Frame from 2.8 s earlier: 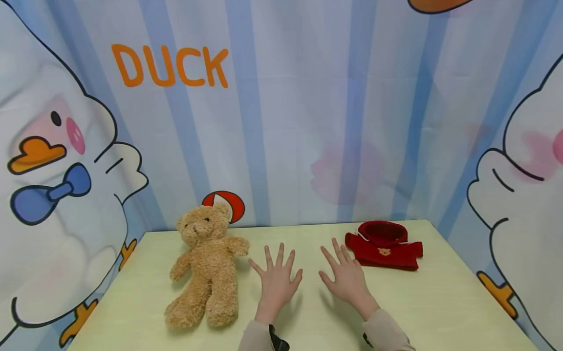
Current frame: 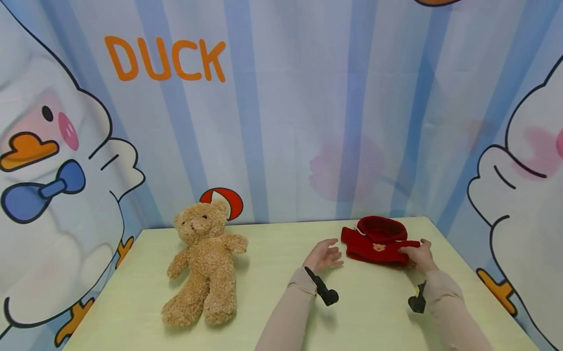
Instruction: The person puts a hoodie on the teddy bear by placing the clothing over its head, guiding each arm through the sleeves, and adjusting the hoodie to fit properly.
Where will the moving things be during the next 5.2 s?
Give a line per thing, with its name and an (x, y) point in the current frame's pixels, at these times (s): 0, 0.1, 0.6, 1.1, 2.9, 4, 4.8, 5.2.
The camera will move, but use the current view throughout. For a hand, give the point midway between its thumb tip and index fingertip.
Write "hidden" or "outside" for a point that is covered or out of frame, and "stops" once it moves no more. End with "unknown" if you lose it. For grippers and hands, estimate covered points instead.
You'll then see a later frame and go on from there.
tan teddy bear: (209, 259) (209, 259) (209, 259) (209, 259) (208, 265) (305, 262) (313, 257) (312, 258)
small red hoodie: (379, 243) (377, 242) (368, 239) (353, 234) (206, 228) (305, 221) (317, 211) (311, 205)
left hand: (332, 235) (332, 236) (329, 234) (324, 227) (188, 226) (272, 220) (294, 210) (288, 202)
right hand: (400, 238) (398, 237) (384, 228) (366, 216) (236, 229) (324, 222) (325, 201) (327, 189)

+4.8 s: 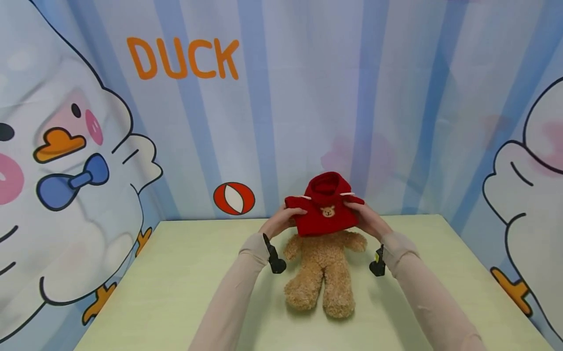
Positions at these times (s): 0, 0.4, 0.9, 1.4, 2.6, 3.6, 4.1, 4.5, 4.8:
small red hoodie: (325, 207) (320, 201) (318, 187) (318, 183) (315, 193) (315, 186) stops
left hand: (304, 206) (298, 198) (297, 189) (295, 184) (298, 202) (303, 182) (298, 182) (298, 187) (297, 189)
right hand: (335, 198) (337, 186) (335, 178) (333, 176) (331, 195) (323, 181) (322, 184) (327, 190) (329, 190)

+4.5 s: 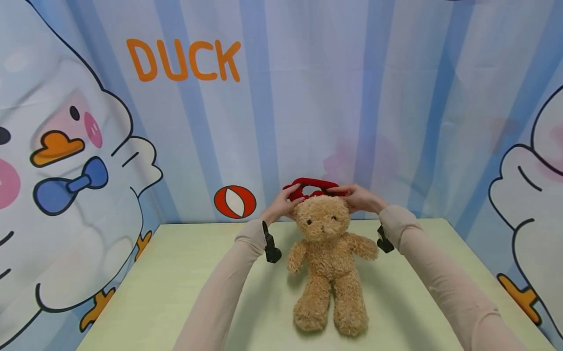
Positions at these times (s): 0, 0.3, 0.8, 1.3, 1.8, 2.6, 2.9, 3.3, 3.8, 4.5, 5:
tan teddy bear: (329, 257) (330, 258) (331, 263) (331, 271) (331, 273) (333, 270) (332, 267) (334, 271) stops
small red hoodie: (315, 186) (316, 187) (315, 195) (306, 209) (297, 217) (298, 220) (296, 217) (300, 223) (326, 210) stops
left hand: (300, 190) (299, 193) (298, 205) (298, 217) (298, 228) (300, 221) (297, 215) (303, 223) (302, 223) (315, 224) (318, 233)
right hand: (330, 193) (332, 194) (338, 206) (340, 222) (343, 227) (341, 220) (343, 216) (341, 213) (344, 220) (337, 217) (337, 222)

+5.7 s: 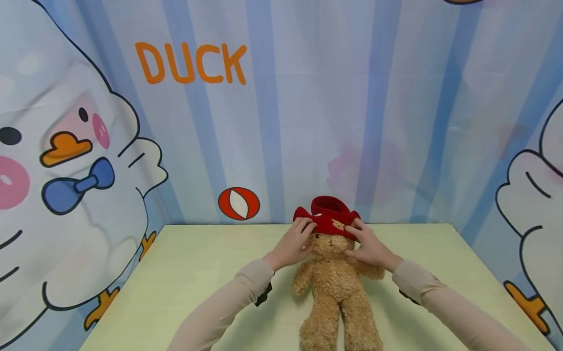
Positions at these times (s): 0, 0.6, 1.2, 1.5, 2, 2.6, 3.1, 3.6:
small red hoodie: (329, 217) (327, 226) (331, 235) (330, 234) (332, 235) (333, 222) (328, 227) (331, 228)
left hand: (314, 231) (314, 241) (317, 245) (319, 235) (318, 238) (319, 246) (299, 228) (303, 232)
right hand: (337, 237) (335, 241) (338, 244) (333, 234) (334, 235) (334, 246) (345, 238) (351, 232)

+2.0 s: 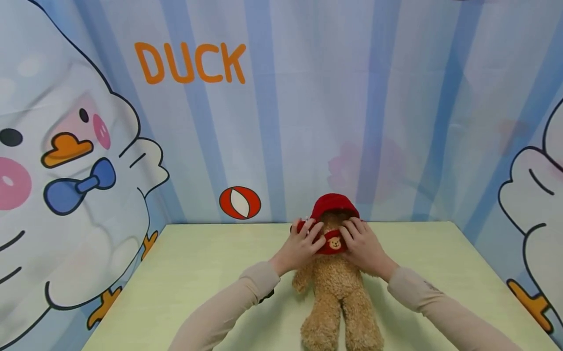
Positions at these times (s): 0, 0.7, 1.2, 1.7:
small red hoodie: (333, 234) (334, 220) (329, 226) (332, 227)
left hand: (319, 237) (320, 245) (300, 227) (304, 231)
right hand: (335, 234) (335, 245) (346, 237) (352, 231)

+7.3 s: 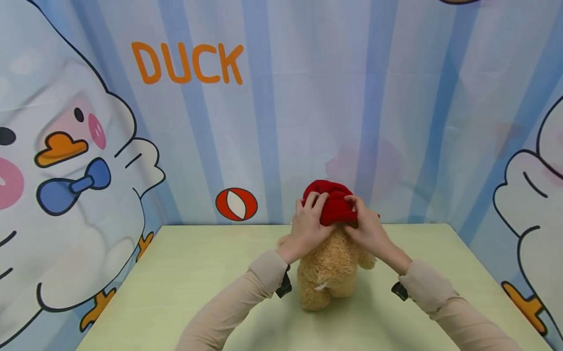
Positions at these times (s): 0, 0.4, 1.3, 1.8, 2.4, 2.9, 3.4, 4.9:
tan teddy bear: (330, 253) (330, 253) (329, 262) (325, 273) (328, 285) (327, 292) (327, 284) (327, 292)
small red hoodie: (332, 203) (333, 204) (331, 212) (327, 230) (328, 249) (327, 254) (328, 247) (332, 256)
left hand: (328, 205) (326, 208) (320, 217) (317, 233) (313, 246) (316, 248) (312, 243) (321, 250)
right hand: (339, 209) (344, 210) (344, 216) (332, 229) (332, 248) (332, 254) (337, 245) (332, 246)

